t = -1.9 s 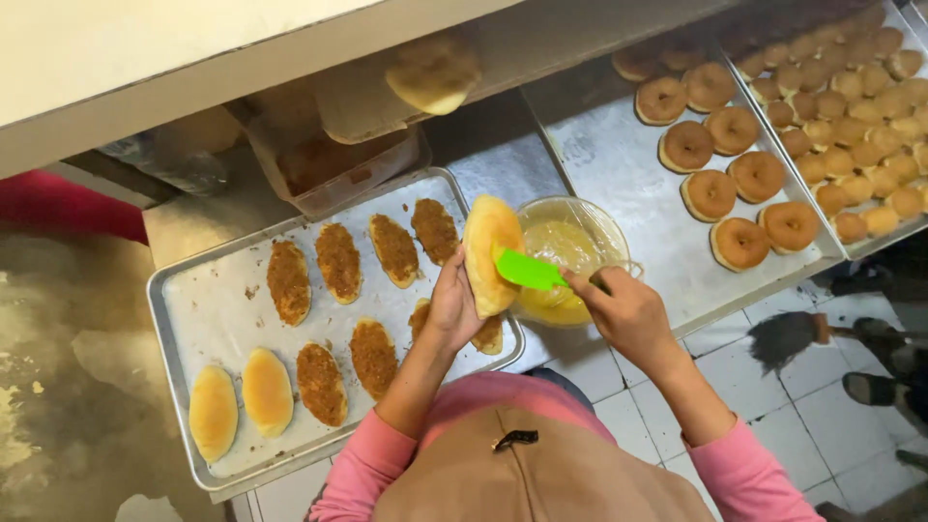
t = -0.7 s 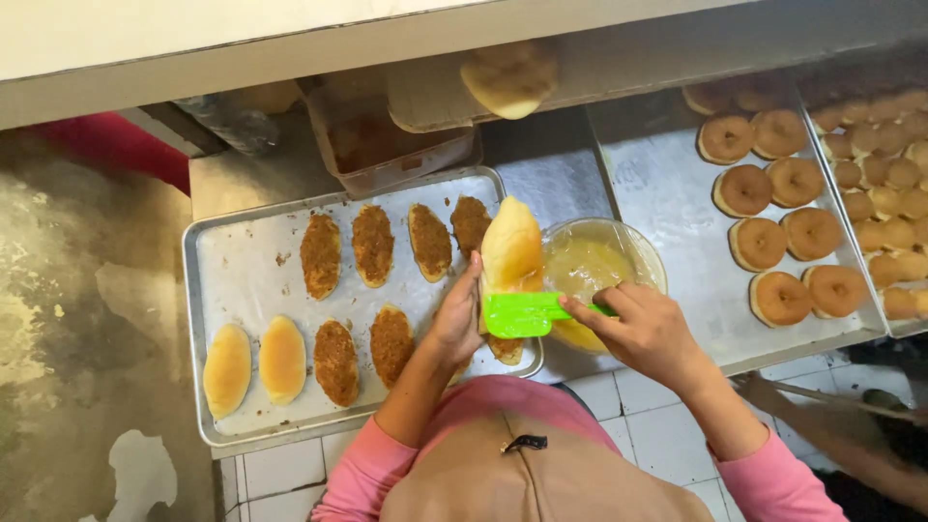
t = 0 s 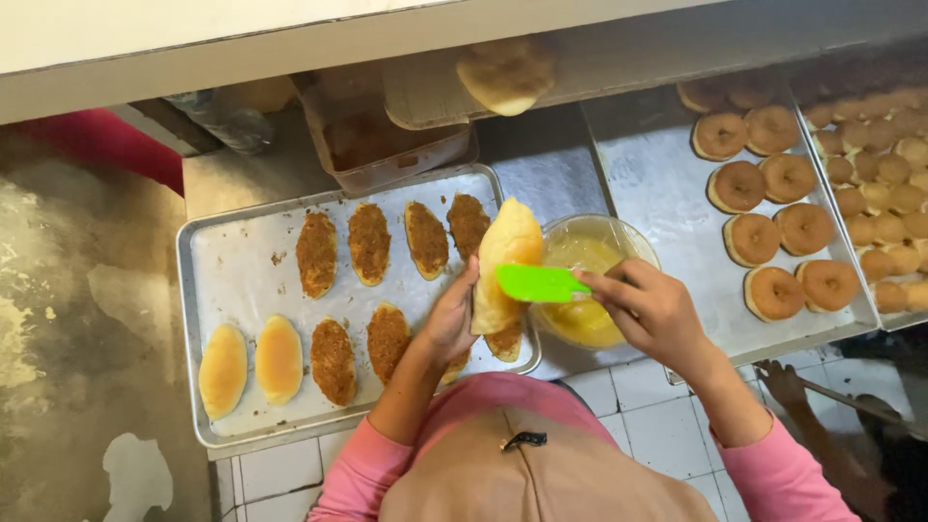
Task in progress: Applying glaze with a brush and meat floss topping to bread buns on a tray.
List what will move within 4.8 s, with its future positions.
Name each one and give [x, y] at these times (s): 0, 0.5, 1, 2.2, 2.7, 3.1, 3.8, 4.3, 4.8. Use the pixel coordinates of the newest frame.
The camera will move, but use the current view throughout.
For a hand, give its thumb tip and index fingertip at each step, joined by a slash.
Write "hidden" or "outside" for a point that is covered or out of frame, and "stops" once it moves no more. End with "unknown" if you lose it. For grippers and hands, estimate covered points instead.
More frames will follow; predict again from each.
oval bread bun: [506, 264] [509, 270] [508, 275] [467, 243] [434, 228] [448, 236] [481, 248] [480, 254] [483, 258]
green spatula: [554, 284] [572, 245] [565, 247] [548, 267] [523, 284] [530, 287] [564, 255] [577, 323] [609, 333]
left hand: [473, 267]/[499, 249] [479, 269]/[498, 246] [467, 265]/[500, 251] [429, 234]/[464, 220] [393, 227]/[425, 207] [404, 229]/[442, 213] [443, 251]/[463, 230] [441, 249]/[472, 237] [448, 250]/[479, 240]
right hand: [601, 289]/[581, 275] [610, 271]/[593, 256] [600, 271]/[584, 253] [573, 291]/[563, 268] [552, 299]/[541, 279] [564, 292]/[551, 283] [595, 283]/[587, 262] [610, 339]/[603, 334] [634, 337]/[619, 342]

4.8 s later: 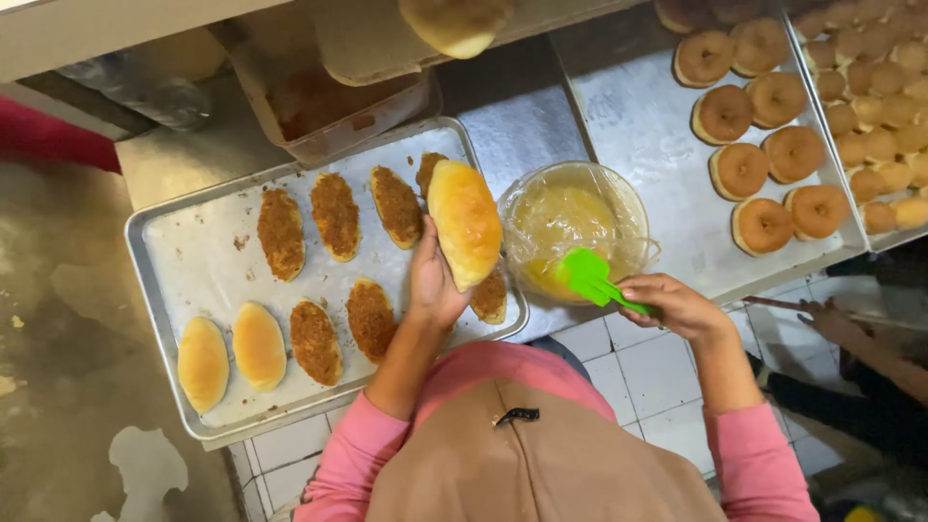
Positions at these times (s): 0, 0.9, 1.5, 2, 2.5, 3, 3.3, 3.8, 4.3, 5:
oval bread bun: [464, 222] [464, 221] [473, 221] [466, 217] [465, 216] [478, 237] [460, 224] [379, 239] [429, 280] [446, 268]
green spatula: [602, 287] [515, 284] [519, 256] [538, 250] [527, 257] [531, 215] [512, 285] [581, 301] [573, 288] [573, 288]
left hand: [425, 217]/[458, 203] [429, 229]/[449, 206] [440, 232]/[448, 202] [427, 211]/[461, 190] [429, 218]/[461, 199] [441, 235]/[464, 213] [425, 228]/[456, 217] [348, 244]/[370, 227] [390, 281]/[415, 263] [391, 280]/[407, 250]
right hand: [627, 289]/[612, 295] [541, 304]/[534, 283] [578, 245]/[558, 239] [566, 273]/[557, 250] [550, 281]/[549, 257] [563, 240]/[557, 216] [545, 300]/[537, 279] [612, 321]/[609, 309] [473, 291]/[455, 277] [488, 266]/[470, 258]

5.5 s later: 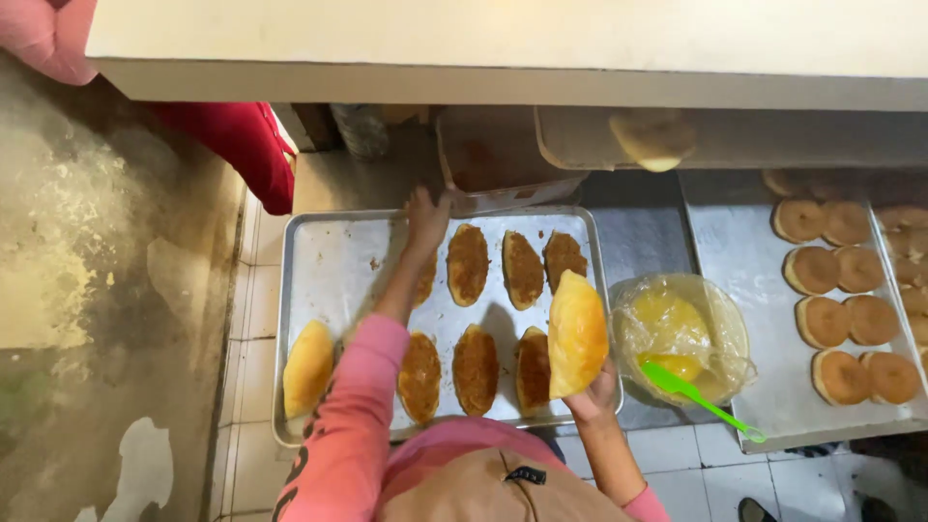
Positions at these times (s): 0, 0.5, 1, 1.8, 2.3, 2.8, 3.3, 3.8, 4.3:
oval bread bun: [577, 335] [589, 344] [591, 324] [636, 336] [574, 302] [502, 292] [443, 296] [469, 291] [463, 298]
clear plastic tub of meat floss: [505, 157] [456, 166] [384, 253] [437, 263] [453, 277] [461, 297] [458, 310] [450, 298] [461, 296]
left hand: [448, 199]/[433, 185] [406, 178]/[401, 184] [328, 293]/[320, 261] [381, 325]/[384, 301] [403, 320]/[422, 304] [411, 315]/[394, 298] [424, 329]/[398, 291] [425, 311]/[397, 284] [432, 325]/[400, 290]
right hand: [596, 347]/[572, 333] [608, 344]/[585, 329] [613, 330]/[584, 315] [675, 341]/[647, 308] [618, 318]/[600, 299] [526, 297]/[519, 277] [441, 327]/[440, 307] [470, 315]/[470, 293] [479, 309]/[469, 264]

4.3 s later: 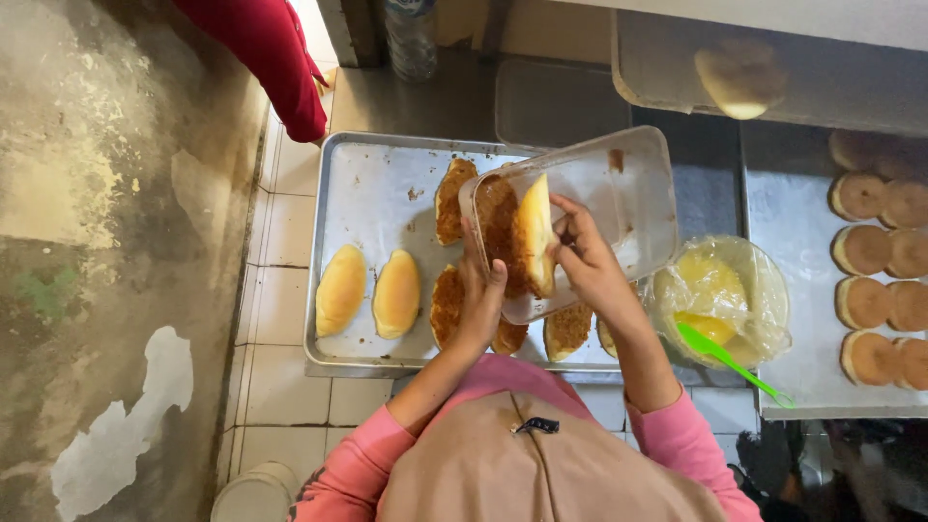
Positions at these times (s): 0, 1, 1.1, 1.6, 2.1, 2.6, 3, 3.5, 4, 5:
oval bread bun: [535, 236] [530, 240] [528, 247] [533, 240] [534, 234] [570, 197] [547, 191] [466, 229] [490, 172] [415, 176]
clear plastic tub of meat floss: [570, 222] [590, 239] [600, 243] [581, 227] [566, 220] [534, 217] [521, 220] [509, 216] [243, 213] [358, 159]
left hand: [502, 257]/[466, 218] [510, 265]/[484, 219] [509, 269]/[486, 222] [502, 247]/[475, 214] [481, 235]/[455, 203] [452, 228]/[431, 213] [437, 232]/[416, 217] [429, 236]/[400, 212] [188, 292]/[200, 255] [265, 212]/[286, 189]
right hand: [551, 250]/[549, 200] [562, 239]/[541, 202] [548, 246]/[529, 209] [501, 267]/[493, 231] [534, 264]/[518, 260] [601, 201]/[584, 181] [574, 195]/[553, 179] [488, 231]/[487, 225] [517, 181]/[521, 176] [531, 240]/[526, 223]

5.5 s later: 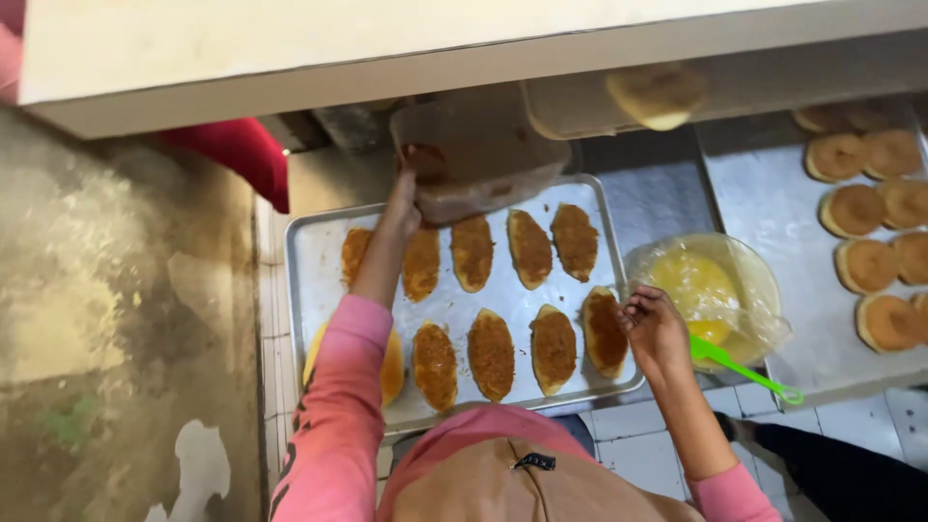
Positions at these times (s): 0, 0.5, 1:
green spatula: [732, 365] [720, 334] [719, 331]
clear plastic tub of meat floss: [476, 152] [513, 115] [513, 115]
left hand: [420, 135]/[411, 151] [407, 272]/[380, 245] [394, 329]/[357, 301]
right hand: [647, 300]/[644, 291] [718, 337]/[722, 330] [720, 350]/[716, 340]

